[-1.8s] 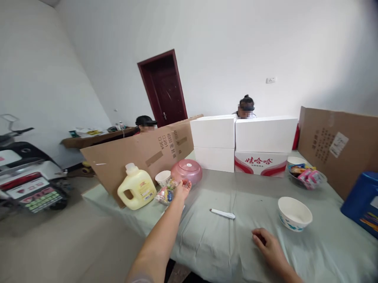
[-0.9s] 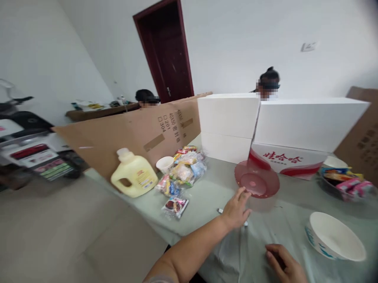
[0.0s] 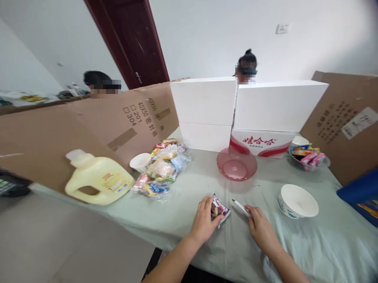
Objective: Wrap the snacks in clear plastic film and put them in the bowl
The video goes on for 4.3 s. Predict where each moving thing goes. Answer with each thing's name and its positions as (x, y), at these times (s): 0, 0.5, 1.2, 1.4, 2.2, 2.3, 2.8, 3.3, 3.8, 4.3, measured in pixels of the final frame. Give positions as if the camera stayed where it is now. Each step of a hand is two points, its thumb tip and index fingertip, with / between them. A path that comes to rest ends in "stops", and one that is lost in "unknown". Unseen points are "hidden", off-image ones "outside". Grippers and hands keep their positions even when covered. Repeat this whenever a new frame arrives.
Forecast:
white utility knife: (242, 208) (272, 207) (256, 219) (276, 223) (289, 232) stops
brown and white snack packet: (219, 210) (232, 200) (240, 217) (238, 215) (229, 217) (229, 217) (229, 217) (227, 217) (234, 169) (238, 172)
clear plastic film sheet: (220, 211) (232, 201) (240, 216) (238, 215) (226, 214) (226, 213) (229, 210) (229, 230) (236, 230) (229, 231)
left hand: (217, 214)/(214, 197) (228, 202)/(227, 187) (229, 221)/(232, 218) (229, 221)/(228, 213) (197, 216)/(198, 214) (210, 225)/(215, 225) (219, 209)/(222, 203) (218, 247)/(219, 247) (213, 226)/(213, 229) (197, 249)/(203, 252)
right hand: (251, 218)/(244, 208) (277, 216)/(269, 207) (261, 223)/(257, 221) (280, 227)/(278, 225) (265, 222)/(263, 217) (250, 225)/(247, 220) (245, 214)/(239, 206) (233, 222)/(229, 208) (234, 177)/(233, 164) (255, 277)/(242, 264)

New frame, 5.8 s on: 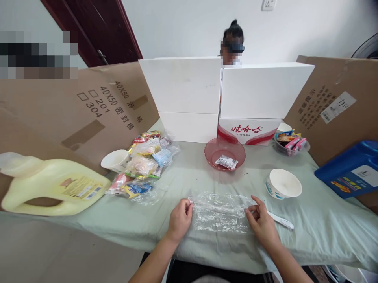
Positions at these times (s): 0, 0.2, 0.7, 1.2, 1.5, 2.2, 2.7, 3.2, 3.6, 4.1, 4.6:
clear plastic film sheet: (220, 213) (218, 212) (223, 214) (222, 213) (219, 213) (224, 213) (211, 211) (213, 210) (221, 211) (221, 212) (224, 215)
left hand: (190, 205)/(191, 207) (188, 208)/(195, 207) (190, 206)/(196, 195) (189, 205)/(193, 192) (189, 205)/(193, 192) (189, 206)/(194, 191) (189, 206)/(194, 190) (191, 206)/(192, 190) (192, 206)/(193, 190) (192, 207)/(194, 190) (201, 204)/(205, 196)
right hand: (248, 210)/(251, 198) (244, 216)/(244, 201) (252, 209)/(252, 200) (253, 208)/(250, 201) (247, 221)/(243, 206) (256, 206)/(256, 202) (230, 201)/(226, 199) (230, 201)/(228, 201) (243, 192)/(239, 192) (245, 195)/(243, 195) (240, 198)/(238, 197)

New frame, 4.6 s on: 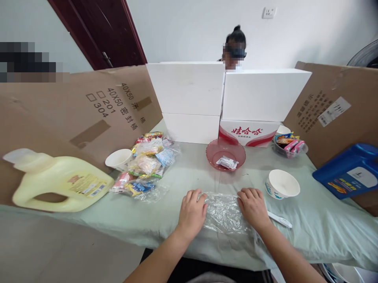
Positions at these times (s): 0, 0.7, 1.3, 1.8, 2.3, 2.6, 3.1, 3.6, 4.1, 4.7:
clear plastic film sheet: (224, 213) (212, 215) (218, 226) (218, 228) (219, 230) (224, 228) (223, 226) (216, 223) (223, 221) (222, 217)
left hand: (202, 202)/(206, 194) (198, 206)/(200, 193) (192, 206)/(191, 195) (191, 219)/(195, 204) (189, 227)/(194, 209) (217, 232)/(222, 215) (221, 242)/(223, 213) (189, 228)/(193, 205) (189, 223)/(193, 222) (195, 205)/(195, 206)
right hand: (240, 197)/(238, 196) (226, 222)/(223, 213) (244, 212)/(241, 208) (242, 216)/(240, 209) (244, 209)/(241, 210) (244, 210)/(241, 209) (225, 238)/(226, 211) (242, 239)/(243, 211) (258, 239)/(252, 235) (249, 213)/(249, 214)

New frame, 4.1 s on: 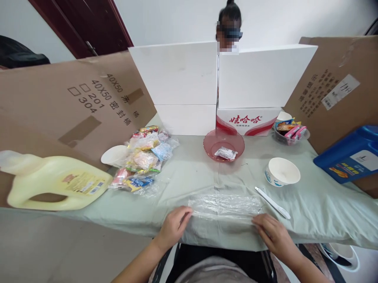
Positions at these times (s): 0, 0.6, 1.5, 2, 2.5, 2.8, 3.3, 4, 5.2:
clear plastic film sheet: (223, 211) (222, 206) (228, 209) (251, 220) (239, 216) (236, 212) (229, 202) (230, 206) (228, 201)
left hand: (189, 214)/(193, 213) (195, 196)/(195, 198) (214, 220)/(212, 201) (239, 233)/(241, 213) (242, 254)/(251, 233) (236, 243)/(241, 227) (234, 230)/(238, 223) (227, 228)/(232, 228) (222, 197)/(226, 192)
right hand: (258, 225)/(252, 222) (249, 202)/(249, 202) (248, 230)/(244, 209) (283, 254)/(274, 252) (241, 206)/(237, 209) (232, 197)/(231, 199) (233, 195)/(233, 196) (235, 239)/(227, 210) (231, 206)/(226, 194)

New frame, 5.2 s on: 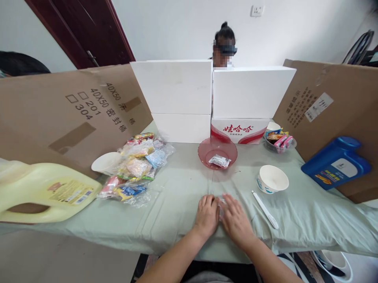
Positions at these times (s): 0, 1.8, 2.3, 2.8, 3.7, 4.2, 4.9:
white utility knife: (265, 210) hidden hidden hidden (256, 205) (274, 210) (274, 210)
light blue snack packet: (157, 158) (157, 158) (158, 160) (191, 173) (221, 201) stops
clear plastic film sheet: (158, 158) (158, 158) (158, 160) (190, 172) (223, 201) (223, 199) (219, 199)
left hand: (215, 206)/(219, 200) (160, 153)/(164, 142) (158, 168)/(159, 161) (185, 173)/(187, 170) (210, 210)/(207, 194) (207, 199)/(206, 199) (206, 211)/(208, 201)

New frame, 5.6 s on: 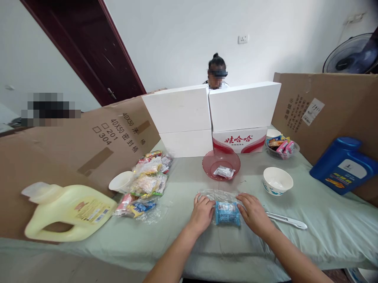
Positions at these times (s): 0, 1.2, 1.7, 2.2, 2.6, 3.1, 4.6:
light blue snack packet: (227, 214) (218, 166) (217, 162) stops
clear plastic film sheet: (224, 202) (221, 226) (228, 228) (217, 220) (219, 221) (228, 231) (227, 221)
left hand: (213, 206)/(218, 204) (219, 175)/(214, 160) (231, 237)/(232, 213) (205, 198)/(204, 187) (207, 250)/(211, 231) (193, 244)/(196, 250) (224, 226)/(224, 206)
right hand: (238, 204)/(235, 198) (249, 227)/(245, 228) (254, 242)/(248, 234) (225, 210)/(225, 193) (233, 225)/(229, 206) (263, 253)/(259, 256) (229, 229)/(230, 206)

